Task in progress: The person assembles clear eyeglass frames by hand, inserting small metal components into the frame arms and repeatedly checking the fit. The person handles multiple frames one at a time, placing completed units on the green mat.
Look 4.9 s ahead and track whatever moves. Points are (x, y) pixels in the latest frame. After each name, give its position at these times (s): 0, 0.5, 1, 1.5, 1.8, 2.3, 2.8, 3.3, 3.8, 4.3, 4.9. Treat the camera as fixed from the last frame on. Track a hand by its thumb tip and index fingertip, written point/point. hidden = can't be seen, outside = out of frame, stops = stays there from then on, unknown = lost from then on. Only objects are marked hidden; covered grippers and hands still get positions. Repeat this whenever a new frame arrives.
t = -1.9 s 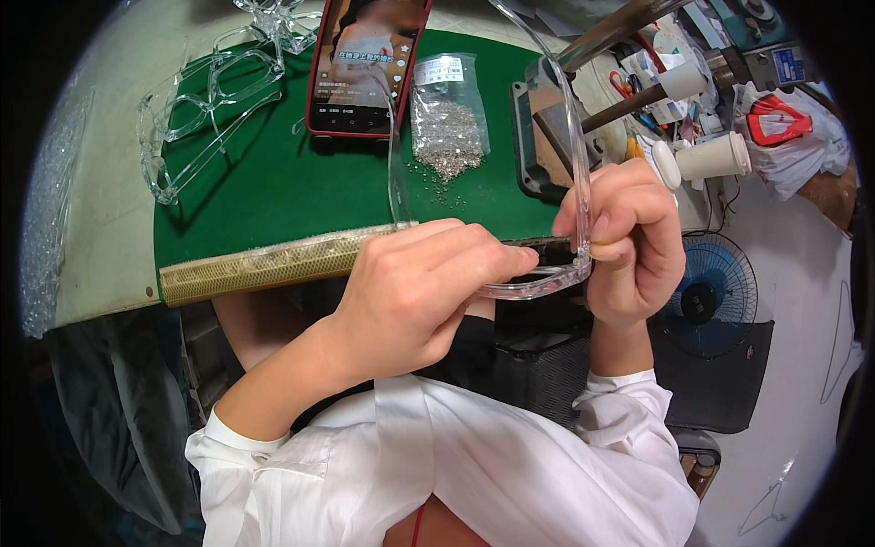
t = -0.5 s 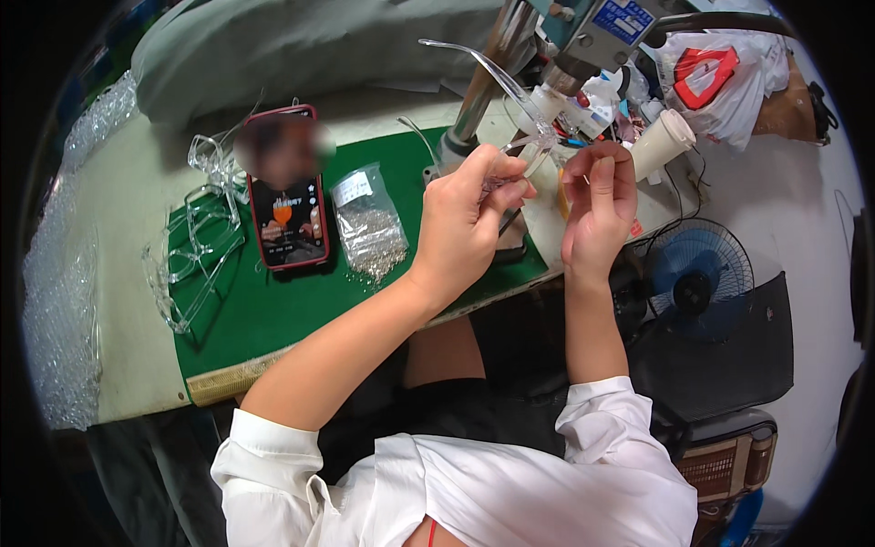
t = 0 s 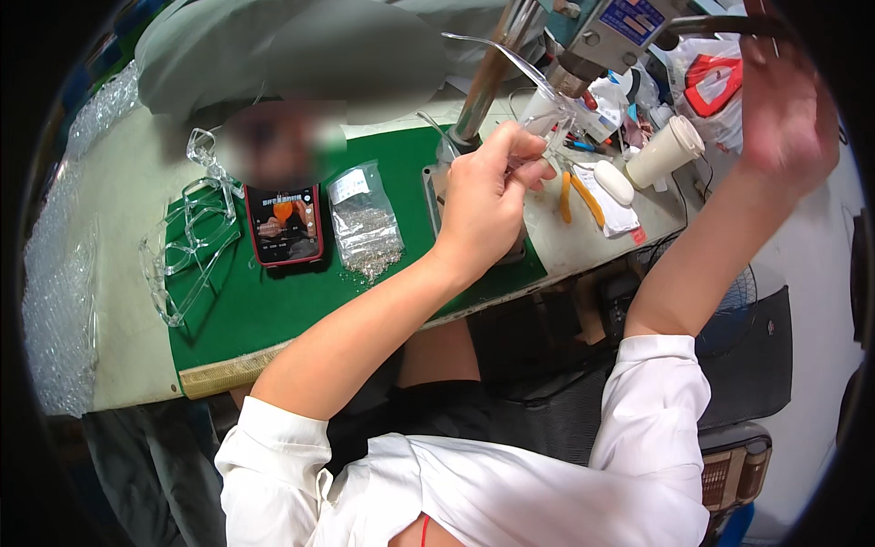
clear eyeglass frame: (540, 130) (472, 179) (202, 427) (200, 460) (210, 400) (238, 388) (405, 344) (437, 343) (438, 344) (438, 348) (441, 340)
left hand: (537, 161)/(537, 153) (489, 218)/(494, 145) (147, 390)/(147, 349) (223, 463)/(219, 437) (250, 408)/(244, 360) (260, 386)/(254, 353) (386, 349)/(402, 331) (407, 348)/(414, 337) (409, 348)/(416, 337) (409, 353)/(416, 339) (412, 351)/(421, 332)

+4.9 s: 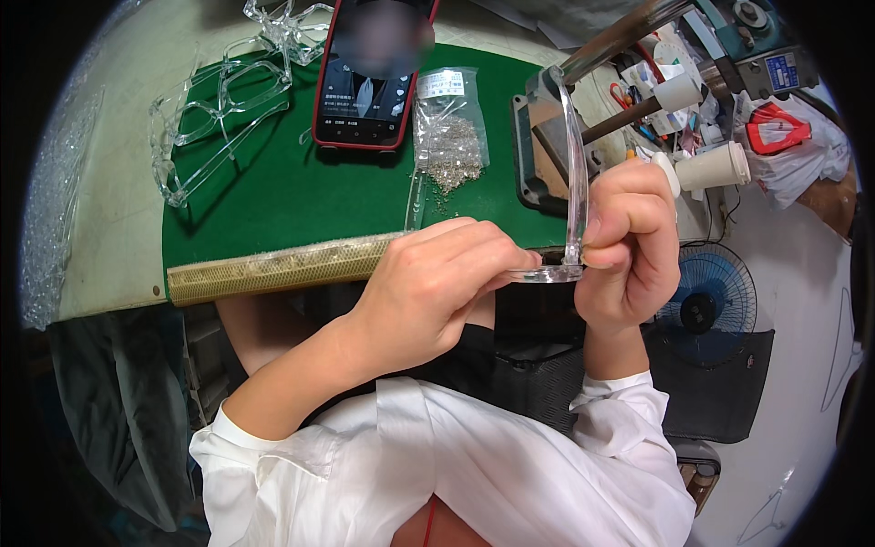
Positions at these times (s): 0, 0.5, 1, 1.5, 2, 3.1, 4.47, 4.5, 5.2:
clear eyeglass frame: (536, 273) (544, 262) (555, 255) (542, 263) (550, 274) (550, 256) (614, 210) (621, 201) (693, 127)
left hand: (492, 281)/(519, 260) (504, 269)/(516, 255) (515, 276)/(535, 261) (498, 268)/(533, 246) (512, 283)/(538, 265) (518, 281)/(542, 270) (553, 228)/(571, 212) (560, 219)/(578, 205) (643, 152)/(636, 130)
right hand: (582, 253)/(588, 220) (600, 225)/(592, 206) (610, 225)/(592, 208) (602, 238)/(586, 219) (591, 255)/(607, 213) (597, 353)/(582, 196) (662, 208)/(641, 162) (665, 196)/(649, 162) (691, 118)/(681, 107)

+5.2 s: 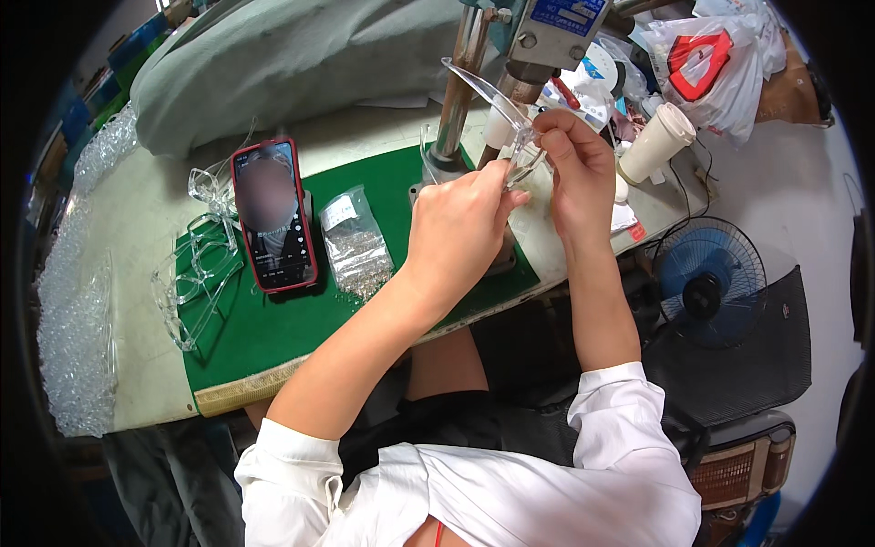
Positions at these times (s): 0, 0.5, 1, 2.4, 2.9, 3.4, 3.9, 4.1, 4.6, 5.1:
clear eyeglass frame: (520, 153) (515, 142) (426, 206) (139, 334) stops
clear eyeglass frame: (182, 312) (182, 312) (182, 312) (171, 342) (189, 383) (269, 386) (321, 361) (337, 383) (375, 375) (428, 359)
left hand: (520, 192)/(505, 174) (517, 180)/(495, 183) (459, 251)/(462, 216) (139, 330)/(138, 307) (182, 399)/(178, 334) (268, 388)/(208, 309) (302, 366)/(292, 342) (307, 368)/(304, 358) (339, 375)/(339, 356) (374, 375)/(391, 358)

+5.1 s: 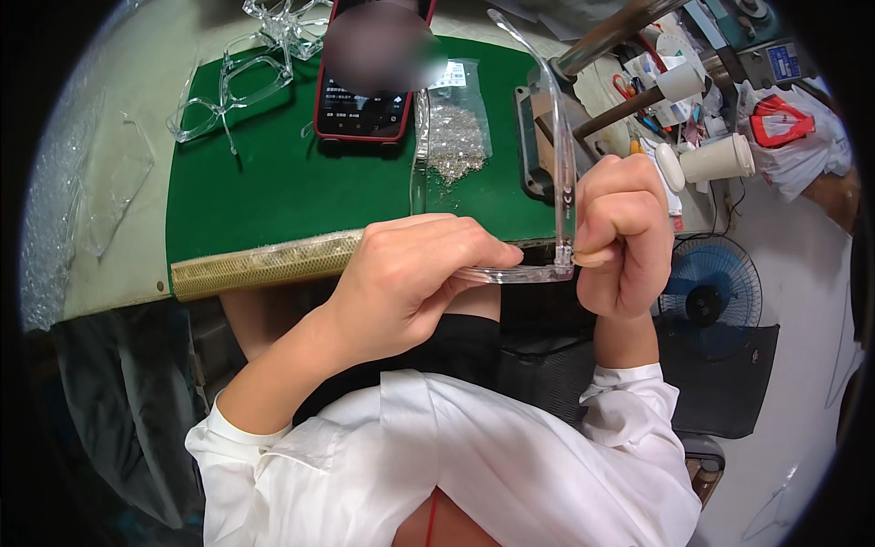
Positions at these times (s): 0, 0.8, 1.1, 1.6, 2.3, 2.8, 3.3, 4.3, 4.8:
clear eyeglass frame: (506, 272) (514, 282) (515, 281) (516, 273) (648, 111) (654, 94) (601, 109) (172, 335) (213, 293)
left hand: (458, 275)/(501, 259) (465, 280)/(501, 261) (460, 285)/(500, 265) (470, 272)/(509, 257) (629, 133)/(630, 126) (644, 120)/(644, 115) (612, 141)/(626, 71) (217, 349)/(200, 275) (260, 271)/(267, 210)
right hand: (562, 246)/(576, 226) (570, 269)/(579, 226) (575, 264)/(578, 225) (586, 260)/(587, 224) (716, 143)/(704, 142) unknown

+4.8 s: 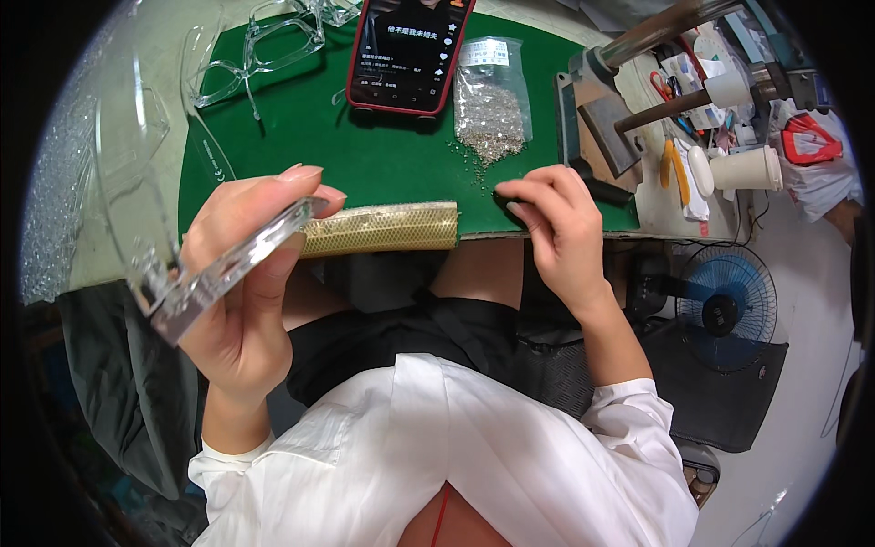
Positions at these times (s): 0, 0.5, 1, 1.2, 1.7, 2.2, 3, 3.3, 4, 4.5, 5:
clear eyeglass frame: (226, 267) (318, 259) (320, 252) (324, 252) (388, 244) (541, 255) (557, 242) (558, 246) (579, 250) (577, 253) (565, 225)
left hand: (282, 244)/(295, 174) (337, 230)/(355, 182) (343, 228)/(358, 182) (346, 230)/(361, 184) (363, 232)/(398, 184) (490, 242)/(542, 224) (513, 234)/(540, 219) (515, 233)/(549, 219) (537, 245)/(565, 233) (534, 246)/(568, 233) (512, 223)/(555, 197)
right hand: (519, 202)/(513, 186) (509, 194)/(507, 185) (504, 196)/(509, 182) (501, 190)/(506, 181) (498, 189)/(506, 186) (612, 179)/(609, 181) (603, 226)/(629, 203) (604, 227)/(634, 202) (623, 234)/(638, 194) (622, 249)/(659, 199) (542, 189)/(542, 185)

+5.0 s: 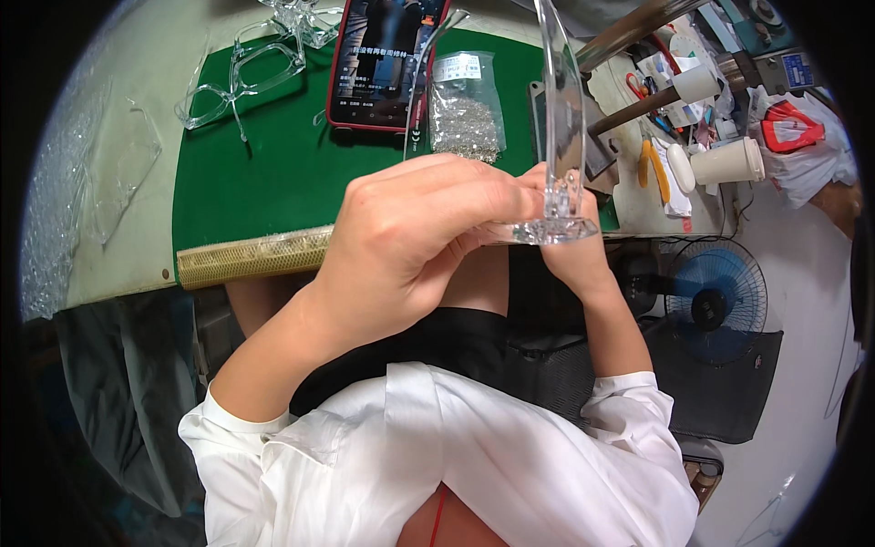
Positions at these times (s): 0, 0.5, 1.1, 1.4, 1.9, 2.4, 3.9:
clear eyeglass frame: (533, 230) (518, 230) (541, 261) (545, 262) (557, 245) (629, 152) (663, 98)
left hand: (483, 232)/(521, 204) (482, 224)/(505, 212) (493, 252)/(544, 238) (494, 255)/(535, 240) (517, 241)/(544, 224) (604, 166)/(597, 143) (651, 126)/(633, 121)
right hand: (517, 197)/(516, 193) (497, 202)/(494, 194) (611, 251)/(602, 214) (581, 246)/(593, 211) (591, 220)/(613, 185) (673, 147)/(652, 119) unknown

